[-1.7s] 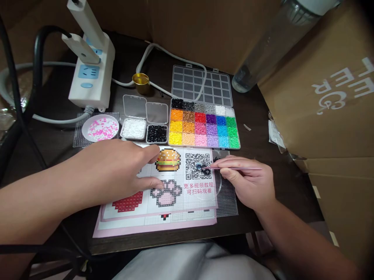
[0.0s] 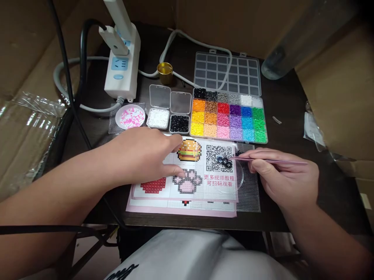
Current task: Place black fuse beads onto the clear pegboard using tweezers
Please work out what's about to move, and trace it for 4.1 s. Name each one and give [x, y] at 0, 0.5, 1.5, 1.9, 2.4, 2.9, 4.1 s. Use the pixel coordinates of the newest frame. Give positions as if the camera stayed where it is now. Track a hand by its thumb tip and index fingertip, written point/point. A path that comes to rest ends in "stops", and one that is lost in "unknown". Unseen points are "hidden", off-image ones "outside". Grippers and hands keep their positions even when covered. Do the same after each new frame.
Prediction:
pink tweezers: [269, 161] [269, 161] [273, 154] [273, 155] [274, 156] [272, 156] [271, 153]
right hand: [249, 158]/[244, 160] [249, 157]/[244, 161] [257, 150]/[249, 157] [256, 151]/[251, 159] [256, 152]/[248, 155] [254, 152]/[247, 156] [253, 149]/[246, 153]

